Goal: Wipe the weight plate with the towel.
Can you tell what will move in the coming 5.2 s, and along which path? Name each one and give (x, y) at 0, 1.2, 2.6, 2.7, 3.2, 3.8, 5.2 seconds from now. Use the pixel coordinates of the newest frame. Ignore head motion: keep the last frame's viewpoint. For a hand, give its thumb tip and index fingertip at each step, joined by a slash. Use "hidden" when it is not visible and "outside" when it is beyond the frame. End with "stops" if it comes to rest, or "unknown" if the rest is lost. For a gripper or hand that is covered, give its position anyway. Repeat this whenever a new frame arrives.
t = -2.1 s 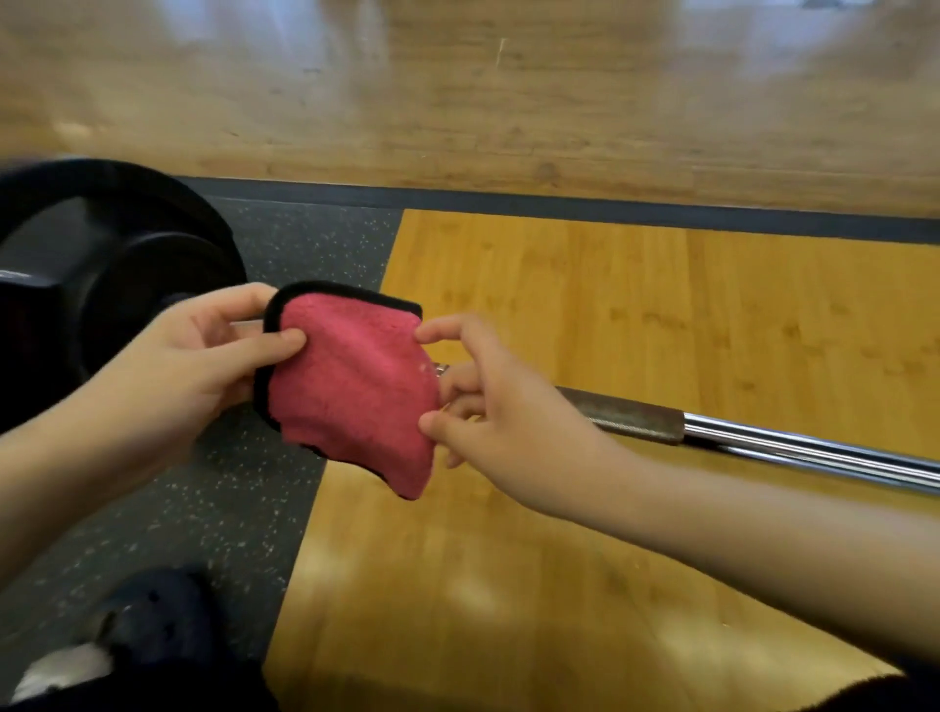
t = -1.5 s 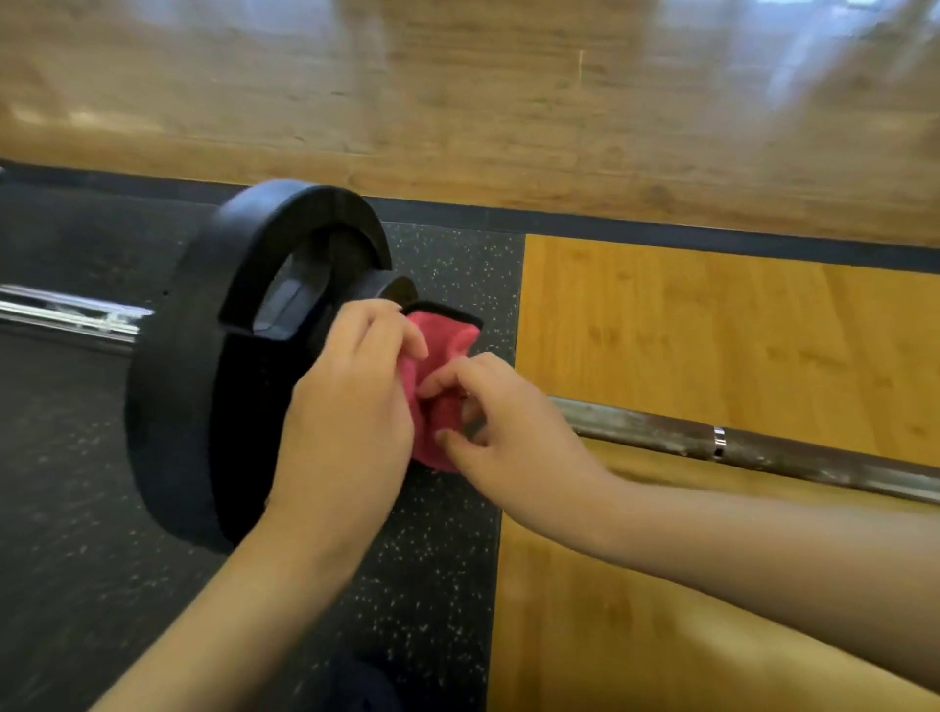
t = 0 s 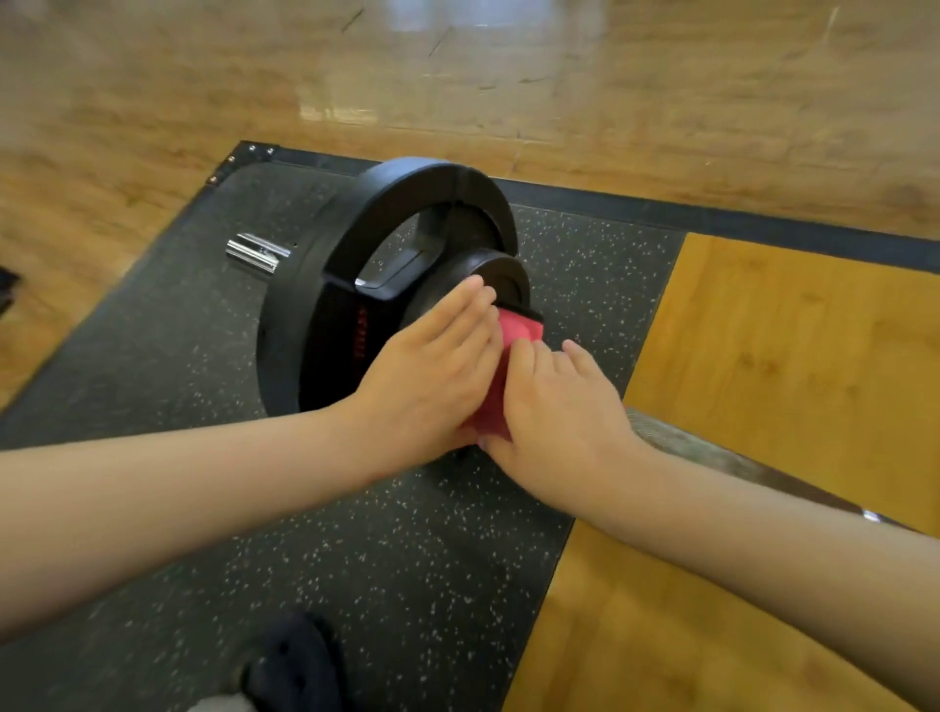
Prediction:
pink towel with black trim: (502, 367) (497, 377) (493, 374) (492, 379) (500, 428) (474, 466) (479, 426)
left hand: (479, 395)/(460, 311) (401, 434)/(471, 353) (454, 415)/(481, 254) (446, 411)/(480, 265) (447, 426)/(462, 273) (431, 463)/(449, 325) (413, 469)/(455, 330)
right hand: (472, 428)/(509, 347) (464, 400)/(516, 336) (460, 410)/(508, 343) (458, 417)/(508, 346) (449, 411)/(506, 354) (430, 452)/(442, 443) (442, 449)/(490, 375)

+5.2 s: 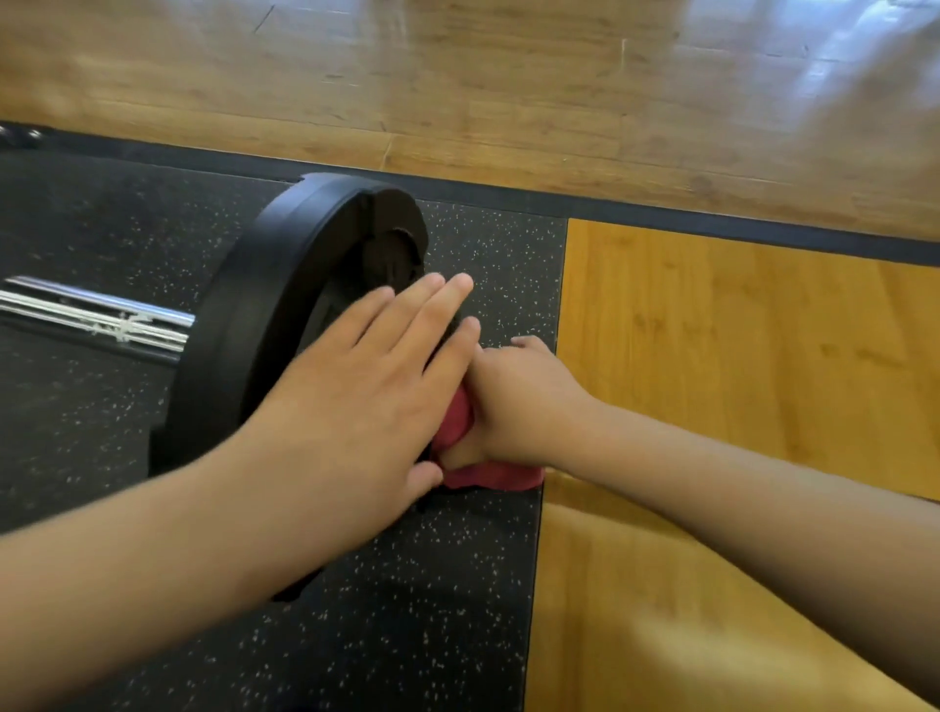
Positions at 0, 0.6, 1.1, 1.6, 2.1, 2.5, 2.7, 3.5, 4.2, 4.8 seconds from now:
pink towel with black trim: (458, 423) (477, 310) (480, 295) (491, 338) (510, 290) (495, 305) (504, 321) (498, 300) (501, 319) (500, 322)
left hand: (416, 484)/(438, 320) (437, 429)/(437, 266) (440, 397)/(449, 268) (520, 430)/(511, 367) (496, 343)/(522, 319) (452, 283)/(520, 315) (455, 290)/(529, 317) (480, 283)/(558, 316) (461, 297)/(551, 324) (454, 308)/(542, 325)
right hand: (427, 456)/(454, 367) (461, 338)/(488, 280) (455, 325)/(489, 262) (449, 313)/(492, 262) (490, 339)/(484, 320) (493, 255)/(488, 306) (487, 232)/(478, 305) (500, 387)/(492, 301) (532, 357)/(503, 291) (504, 359)/(496, 296)

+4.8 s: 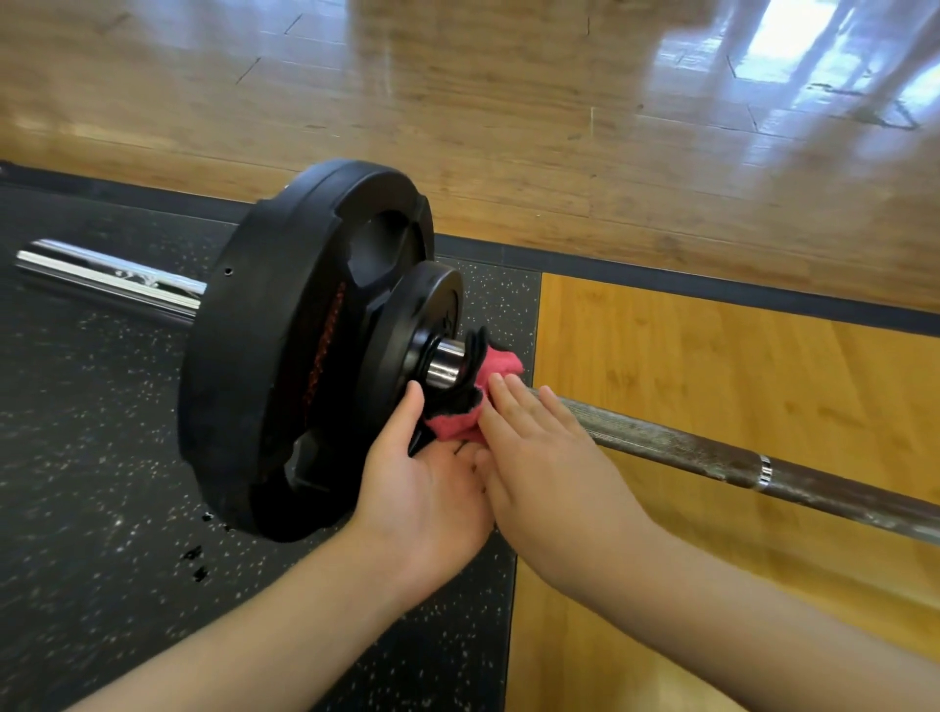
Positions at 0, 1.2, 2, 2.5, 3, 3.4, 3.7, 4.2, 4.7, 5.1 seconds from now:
pink towel with black trim: (473, 392) (486, 404) (483, 400) (487, 395) (491, 411) (473, 392) (448, 373) (460, 379) stops
left hand: (426, 378)/(517, 394) (444, 413)/(473, 413) (457, 450)/(504, 428) (443, 416)/(485, 401) (432, 412)/(478, 387) (469, 440)/(466, 417) (456, 417)/(492, 399) (439, 407)/(491, 399) (428, 405)/(477, 397) (422, 388)/(483, 392)
right hand: (477, 433)/(470, 364) (520, 473)/(499, 451) (521, 442)/(481, 394) (524, 448)/(502, 416) (534, 360)/(519, 354) (473, 352)/(487, 288) (470, 342)/(466, 327) (460, 356)/(463, 321) (467, 336)/(452, 331) (469, 368)/(469, 325)

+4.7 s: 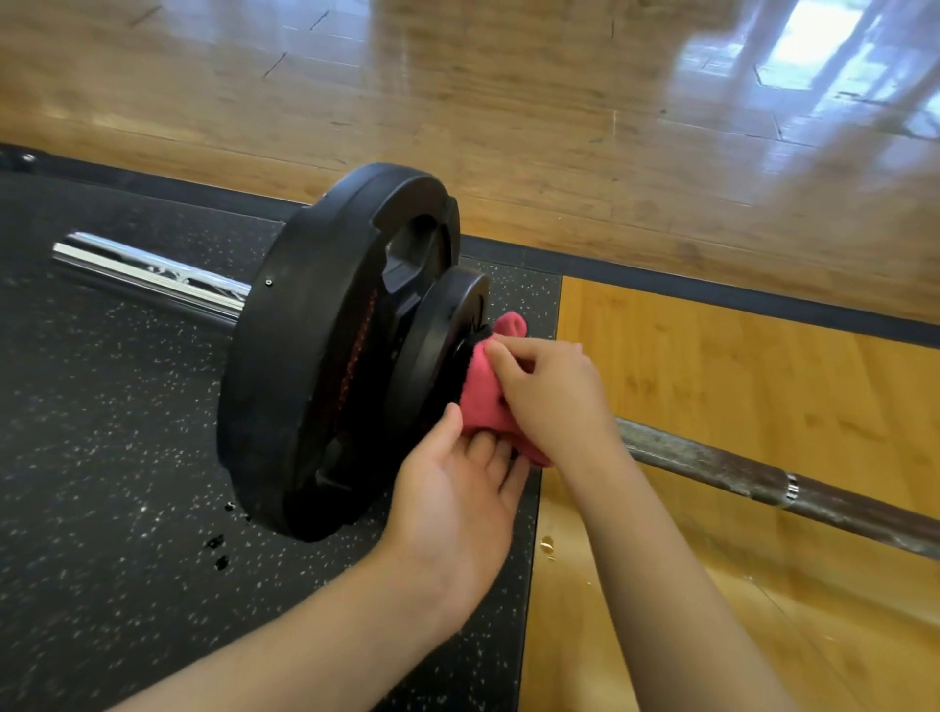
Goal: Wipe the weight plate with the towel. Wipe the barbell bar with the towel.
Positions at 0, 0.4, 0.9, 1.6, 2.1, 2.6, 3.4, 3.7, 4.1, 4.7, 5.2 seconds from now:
pink towel with black trim: (489, 391) (490, 384) (527, 386) (220, 196) outside (33, 287) (177, 277) (168, 254) (218, 275) (252, 289) (250, 300)
left hand: (456, 404)/(503, 398) (452, 387)/(509, 393) (515, 407)/(513, 374) (112, 251)/(242, 206) outside (6, 209)/(55, 209) (167, 257)/(167, 255) (178, 237)/(172, 230) (207, 237)/(198, 230) (243, 256)/(251, 239) (213, 323)/(262, 285)
right hand: (495, 337)/(479, 332) (496, 369)/(495, 326) (550, 336)/(540, 296) (261, 91)/outside outside (57, 228)/(12, 159) (199, 266)/(211, 247) (170, 305)/(183, 206) (235, 361)/(295, 276) (280, 320)/(321, 247) (227, 331)/(288, 286)

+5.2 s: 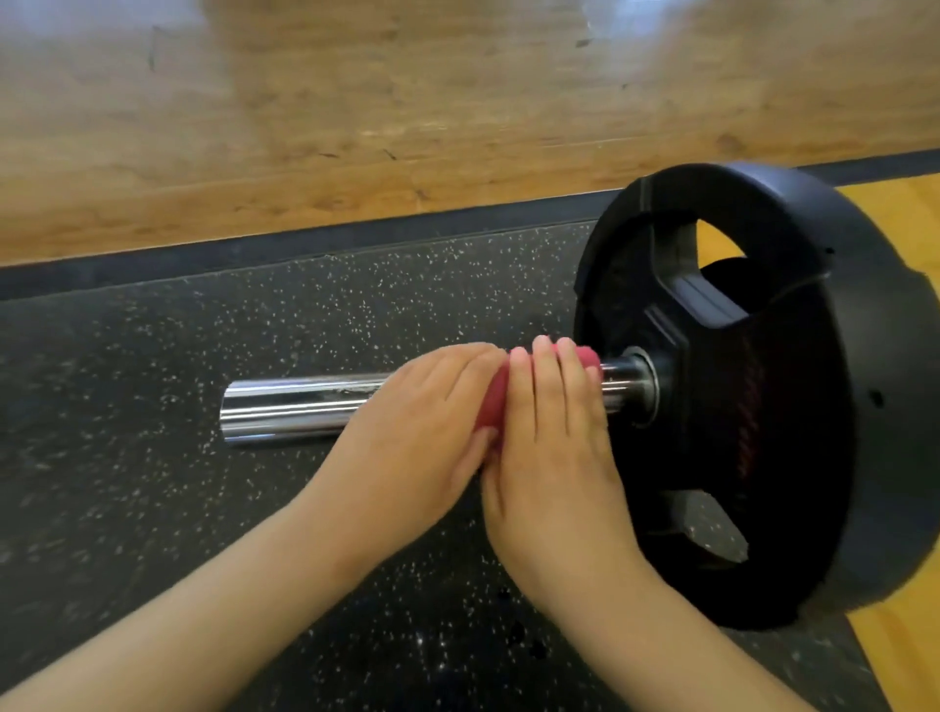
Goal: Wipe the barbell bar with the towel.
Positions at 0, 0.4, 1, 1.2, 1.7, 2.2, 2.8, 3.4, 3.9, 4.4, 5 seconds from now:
pink towel with black trim: (507, 385) (576, 356) (556, 360) (585, 359) (416, 369) (547, 376) (350, 384) (411, 373) (450, 376) (471, 368) (572, 372)
left hand: (488, 431)/(504, 361) (545, 403)/(552, 356) (513, 398)/(517, 353) (546, 397)/(551, 346) (367, 413)/(380, 358) (498, 390)/(512, 351) (305, 427)/(311, 361) (367, 419)/(374, 354) (414, 421)/(420, 351) (426, 418)/(435, 355) (537, 390)/(536, 344)
right hand: (509, 434)/(534, 350) (567, 453)/(603, 357) (560, 459)/(574, 361) (563, 471)/(604, 363) (425, 460)/(428, 367) (539, 476)/(562, 372) (388, 471)/(371, 382) (412, 470)/(419, 374) (483, 461)/(469, 369) (462, 471)/(480, 370) (560, 483)/(589, 372)

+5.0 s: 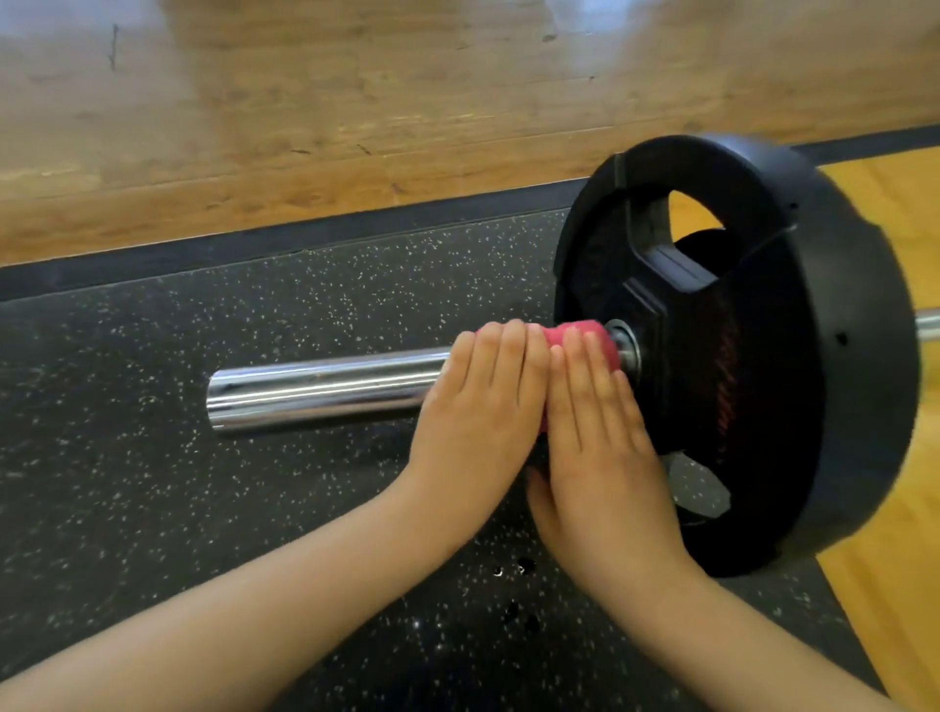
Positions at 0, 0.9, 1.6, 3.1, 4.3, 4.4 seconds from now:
pink towel with black trim: (552, 345) (499, 384) (490, 347) (517, 368) (474, 377) (485, 371)
left hand: (519, 362)/(517, 321) (356, 390)/(378, 341) (386, 380)/(381, 341) (473, 364)/(513, 374) (406, 414)/(435, 325) (405, 426)/(426, 342)
right hand: (546, 456)/(569, 344) (529, 461)/(565, 337) (458, 364)/(442, 301) (591, 386)/(559, 357) (483, 412)/(480, 358) (427, 424)/(428, 330)

